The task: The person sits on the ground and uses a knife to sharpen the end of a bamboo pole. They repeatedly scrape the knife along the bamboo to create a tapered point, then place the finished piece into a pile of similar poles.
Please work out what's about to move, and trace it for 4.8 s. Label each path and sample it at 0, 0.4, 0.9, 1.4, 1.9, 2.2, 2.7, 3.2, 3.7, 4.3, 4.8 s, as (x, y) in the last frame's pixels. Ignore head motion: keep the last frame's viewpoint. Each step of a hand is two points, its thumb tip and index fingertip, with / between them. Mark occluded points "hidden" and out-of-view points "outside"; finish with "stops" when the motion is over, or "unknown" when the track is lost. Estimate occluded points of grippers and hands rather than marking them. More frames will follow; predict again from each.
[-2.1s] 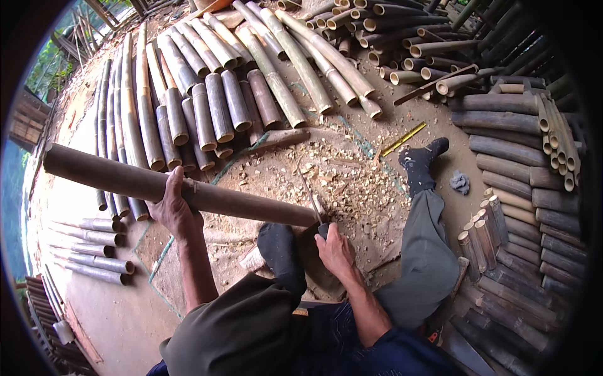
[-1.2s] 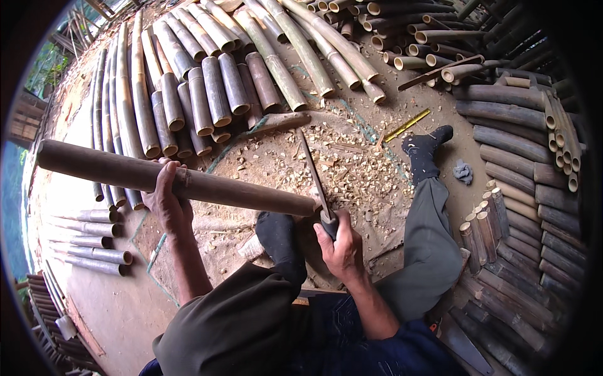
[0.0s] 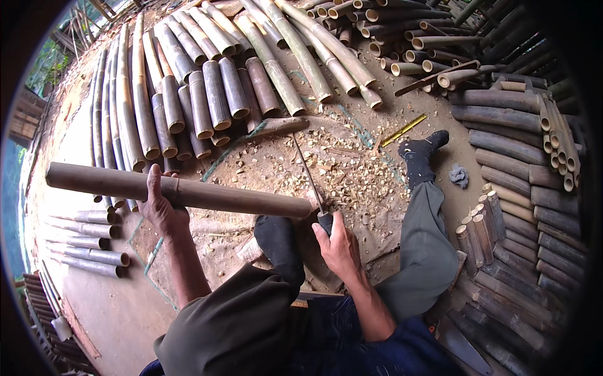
greenish bamboo pole: (179, 192) (179, 182) (176, 183) (178, 186) (180, 179) (178, 180) (174, 183) (174, 179) (177, 195) stops
knife with dark handle: (313, 186) (305, 189) (317, 183) (322, 188) (312, 189) (328, 195) (309, 193) (316, 192) (318, 185) (326, 195) (316, 201)
left hand: (158, 169)/(151, 169) (168, 160)/(161, 159) (170, 166)/(154, 157) (163, 163)/(156, 164) (171, 160)/(156, 155) (173, 165)/(157, 155) (164, 157)/(150, 162) (169, 152)/(153, 151) (156, 176)/(148, 172) (163, 182)/(151, 168) (164, 193)/(154, 166)

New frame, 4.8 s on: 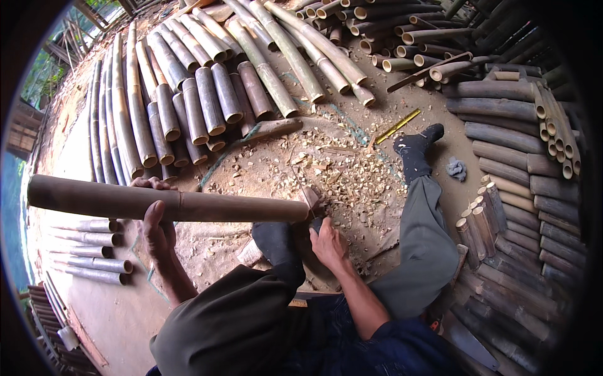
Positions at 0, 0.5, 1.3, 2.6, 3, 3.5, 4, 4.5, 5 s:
greenish bamboo pole: (172, 206) (169, 202) (226, 78) (328, 168) (321, 170) (315, 172) (312, 173) stops
knife with dark handle: (309, 202) (310, 201) (339, 187) (338, 164) (299, 199) (299, 200) (296, 200) (293, 200) (296, 191)
left hand: (159, 204)/(148, 179) (175, 209)/(157, 176) (289, 169)/(258, 120) (291, 243)/(278, 225) (290, 247)/(279, 231) (287, 246)/(277, 226) (280, 243)/(275, 222) (285, 243)/(274, 224) (284, 242)/(271, 221)
right hand: (312, 229)/(324, 228) (314, 230)/(326, 227) (331, 218)/(335, 219) (339, 187)/(349, 194) (316, 211)/(331, 207) (320, 209)/(334, 206) (315, 214)/(328, 208) (311, 214)/(325, 205) (311, 206)/(324, 203)

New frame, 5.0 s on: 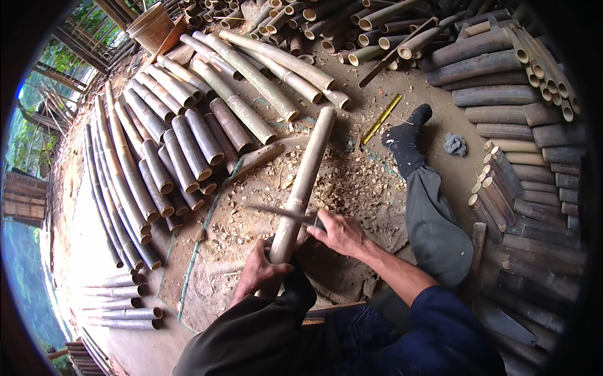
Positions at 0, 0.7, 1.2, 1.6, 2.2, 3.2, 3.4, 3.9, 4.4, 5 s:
greenish bamboo pole: (301, 191) (301, 192) (304, 192) (303, 191) (301, 189) (295, 196) (293, 198) (291, 197) stops
knife with dark handle: (293, 215) (309, 199) (314, 190) (295, 211) (297, 201) (291, 204) (282, 223) (279, 227) (275, 221) (275, 231)
left hand: (290, 268)/(276, 248) (286, 275)/(274, 259) (287, 272)/(270, 253) (287, 271)/(274, 255) (289, 270)/(272, 252) (289, 273)/(286, 256) (284, 274)/(285, 257) (283, 274)/(285, 261) (281, 268)/(285, 256) (272, 270)/(286, 261)
right hand: (311, 227)/(324, 220) (321, 220)/(333, 219) (324, 212)/(337, 211) (314, 230)/(327, 223) (310, 221)/(324, 217) (307, 223)/(320, 211) (302, 234)/(311, 219) (301, 239)/(311, 223) (291, 235)/(305, 227) (297, 241)/(306, 223)

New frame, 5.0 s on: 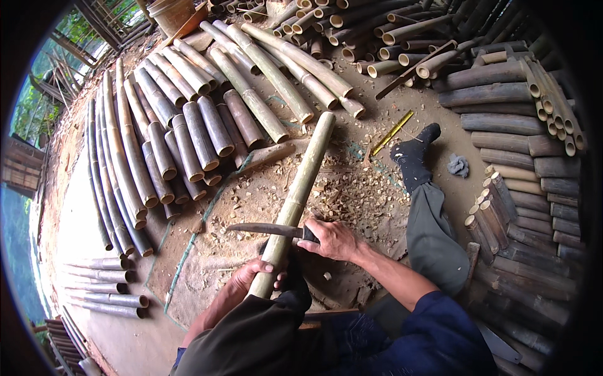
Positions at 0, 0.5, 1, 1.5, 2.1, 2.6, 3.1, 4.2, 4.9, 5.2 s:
greenish bamboo pole: (296, 199) (298, 202) (257, 134) (267, 125) (260, 85) stops
knife with dark handle: (278, 229) (343, 178) (356, 202) (350, 202) stops
dark grey bamboo pole: (156, 97) (156, 97) (156, 97) (156, 97) (156, 97) (156, 97) (156, 97) (152, 92) (187, 83) (212, 75)
left hand: (273, 268)/(286, 261) (267, 282)/(276, 269) (272, 193)/(269, 189) (304, 245)/(295, 233) (292, 228)/(282, 216) (348, 244)/(345, 206) (183, 249)/(169, 251) (190, 259)/(172, 261) stops
right hand: (301, 241)/(311, 224) (345, 198)/(352, 201) (331, 222)/(337, 209) (305, 200)/(320, 178) (309, 206)/(307, 200) (372, 173)/(329, 175) (296, 186)/(298, 187) (162, 101)/(170, 105) (229, 149)/(240, 124) (262, 152)/(273, 125)

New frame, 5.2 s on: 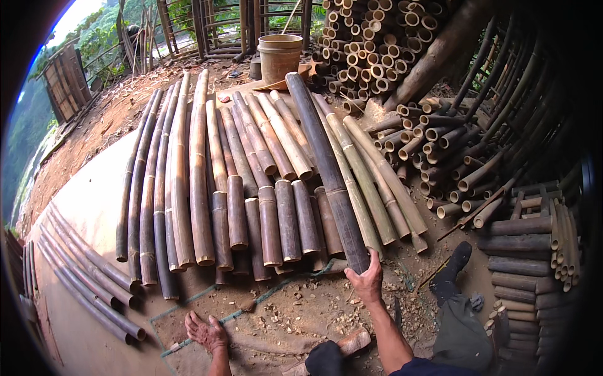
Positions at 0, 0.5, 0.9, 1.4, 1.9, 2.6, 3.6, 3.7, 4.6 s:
dark grey bamboo pole: (330, 174) (448, 193) (462, 202) (397, 179) (375, 173) (371, 173) (370, 171) (378, 169) (455, 156)
left hand: (211, 319)/(190, 312) (200, 313)/(182, 307) (194, 313)/(177, 308) (204, 320)/(184, 314) stops
right hand: (348, 268)/(365, 248) (418, 271)/(427, 263) (440, 261)/(439, 259) (403, 240)/(400, 238) (399, 219)/(409, 210) (397, 232)/(403, 224) (388, 224)/(384, 218) (393, 230)/(388, 223) (428, 176)/(437, 169)

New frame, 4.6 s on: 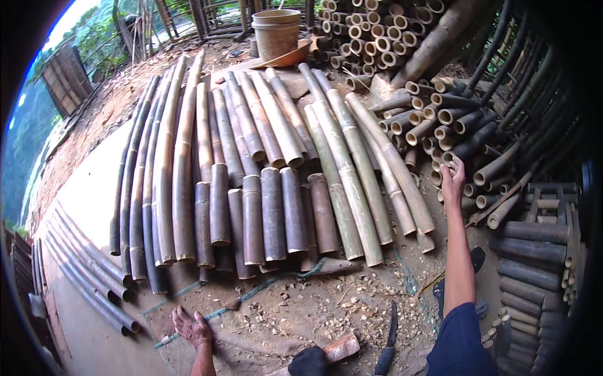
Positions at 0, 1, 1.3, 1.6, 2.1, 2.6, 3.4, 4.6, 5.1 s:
pinkish-brown bamboo pole: (245, 115) (245, 115) (245, 115) (245, 115) (245, 115) (243, 115) (231, 152) (352, 147) (359, 159)
short purple-grey bamboo tube: (273, 213) (273, 213) (273, 213) (273, 213) (275, 228) (284, 215) stops
short purple-grey bamboo tube: (294, 210) (294, 210) (294, 210) (294, 210) (311, 213) (323, 203) stops
right hand: (442, 163)/(452, 156) (286, 148)/(290, 139) (243, 182)/(251, 173) (244, 182)/(250, 175) (269, 175)/(273, 165) (263, 169)/(266, 160) (257, 215)/(258, 204) (382, 235)/(397, 216) (387, 234)/(398, 220)

